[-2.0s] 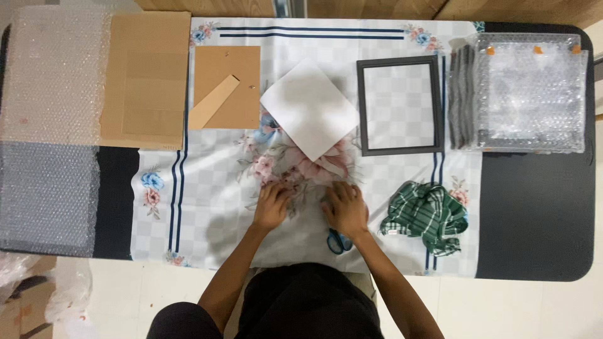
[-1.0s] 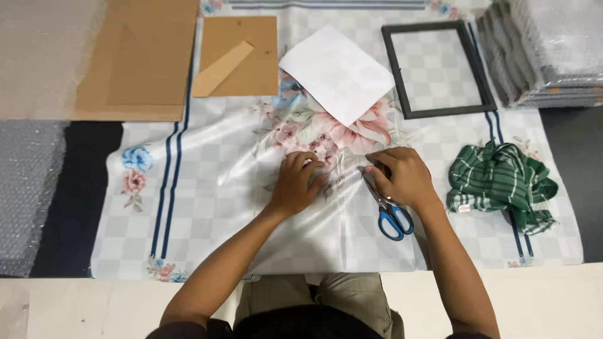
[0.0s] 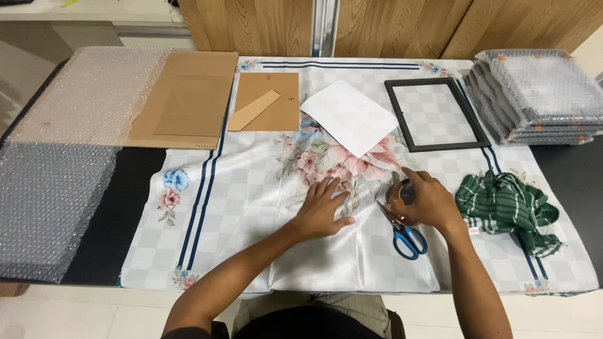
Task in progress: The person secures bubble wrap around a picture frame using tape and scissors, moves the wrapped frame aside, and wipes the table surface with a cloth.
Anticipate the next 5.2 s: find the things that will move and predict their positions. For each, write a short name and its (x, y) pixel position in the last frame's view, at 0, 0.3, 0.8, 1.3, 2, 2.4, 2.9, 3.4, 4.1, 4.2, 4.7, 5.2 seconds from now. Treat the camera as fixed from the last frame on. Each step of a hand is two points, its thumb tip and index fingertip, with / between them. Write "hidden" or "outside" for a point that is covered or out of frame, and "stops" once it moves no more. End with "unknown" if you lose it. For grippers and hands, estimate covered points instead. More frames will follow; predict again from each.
brown tape roll: (403, 196) (369, 173) (362, 172) (364, 167) (373, 169) (370, 175) stops
clear bubble wrap sheet: (75, 143) (75, 143) (75, 143) (75, 143) (75, 143) (75, 143) (75, 143) (75, 143) (78, 150) (92, 148) (219, 170) (300, 183)
clear bubble wrap sheet: hidden hidden hidden hidden hidden hidden hidden hidden outside outside (20, 215) (79, 195)
left hand: (356, 220)/(351, 194) (345, 200)/(333, 174) (241, 168)/(219, 153) (233, 149)/(208, 145) (279, 151)/(263, 132) (388, 167)/(389, 152) (202, 170)/(199, 159) (79, 239)/(65, 235) (71, 242)/(40, 236) (21, 274)/outside (40, 258)/(19, 269) (31, 259)/(6, 265)
right hand: (389, 206)/(400, 171) (365, 175)/(371, 144) (345, 192)/(358, 150) (349, 181)/(365, 141) (403, 163)/(409, 145) (432, 161)/(434, 147) (401, 137)/(405, 123) (188, 206)/(175, 192) (109, 177)/(107, 172) (122, 154)/(116, 154) (261, 144)/(258, 143) (338, 152)/(343, 143)

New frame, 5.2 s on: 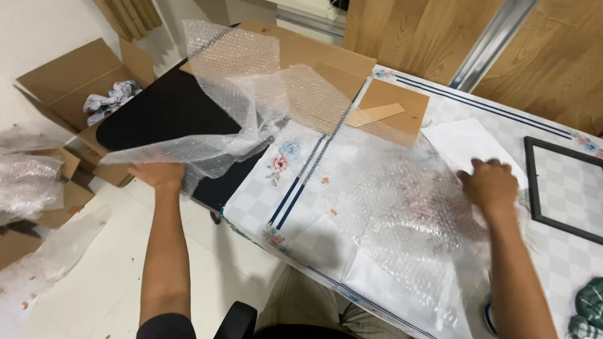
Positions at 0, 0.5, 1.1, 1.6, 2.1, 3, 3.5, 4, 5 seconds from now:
brown tape roll: (478, 210) (478, 210) (478, 210) (478, 210) (478, 210) (478, 210) (515, 225) outside outside
blue-handled scissors: (502, 292) (502, 292) (502, 292) (502, 292) (502, 292) (502, 292) (502, 292) (502, 292) outside
clear bubble wrap sheet: (386, 193) (403, 177) (403, 177) (392, 190) (371, 191) (355, 180) (351, 179) (365, 192) (375, 205)
clear bubble wrap sheet: (231, 118) (220, 114) (211, 99) (238, 96) (269, 103) stops
left hand: (174, 153)/(157, 150) (189, 181)/(165, 165) (207, 159)/(195, 147) (268, 145)/(253, 138) (278, 111)/(275, 99) (409, 187)/(414, 188) (404, 188)/(414, 185) (455, 219)/(458, 218) (495, 248)/(495, 236)
right hand: (457, 175)/(463, 169) (244, 148)/(240, 126) (227, 112)/(240, 101) (314, 190)/(325, 178) (375, 236)/(374, 219) (508, 239)/(528, 210) (517, 249)/(526, 235) (594, 289)/outside (579, 286)/(580, 285)

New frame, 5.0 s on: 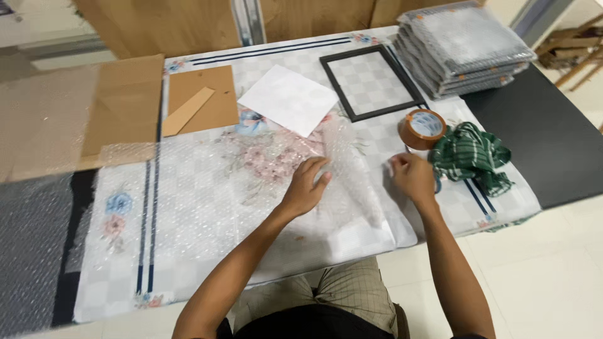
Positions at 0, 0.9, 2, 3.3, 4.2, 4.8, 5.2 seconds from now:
green plaid cloth: (471, 157) (475, 156) (328, 150) (260, 157) (126, 225) (82, 269) (138, 187)
clear bubble wrap sheet: (231, 202) (264, 201) (267, 194) stops
left hand: (330, 174)/(329, 163) (322, 176)/(316, 154) (302, 186)/(292, 161) (248, 202)/(228, 184) (213, 234)/(197, 217) (187, 241)/(184, 229) (133, 237)/(140, 220)
right hand: (397, 159)/(398, 158) (441, 150)/(456, 142) (345, 158)/(350, 130) (274, 171)/(264, 147) (149, 211)/(120, 202) (93, 251)/(57, 245) (147, 183)/(145, 158)

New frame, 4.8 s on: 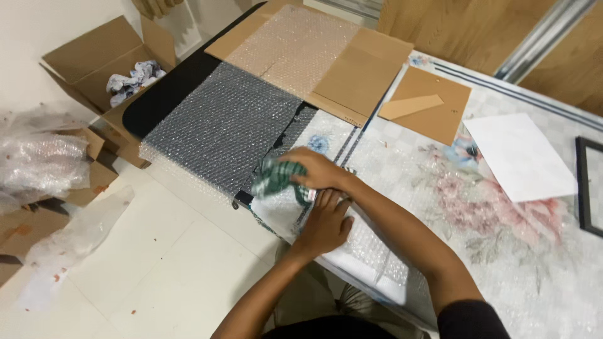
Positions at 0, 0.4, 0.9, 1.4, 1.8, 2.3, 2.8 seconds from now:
green plaid cloth: (281, 179) (353, 148) (473, 251) outside outside stops
left hand: (353, 216)/(353, 204) (327, 184)/(336, 174) (319, 175)/(314, 158) (413, 195)/(421, 172) outside outside outside
right hand: (290, 170)/(277, 150) (356, 149)/(371, 129) (478, 282)/(487, 248) outside outside outside outside

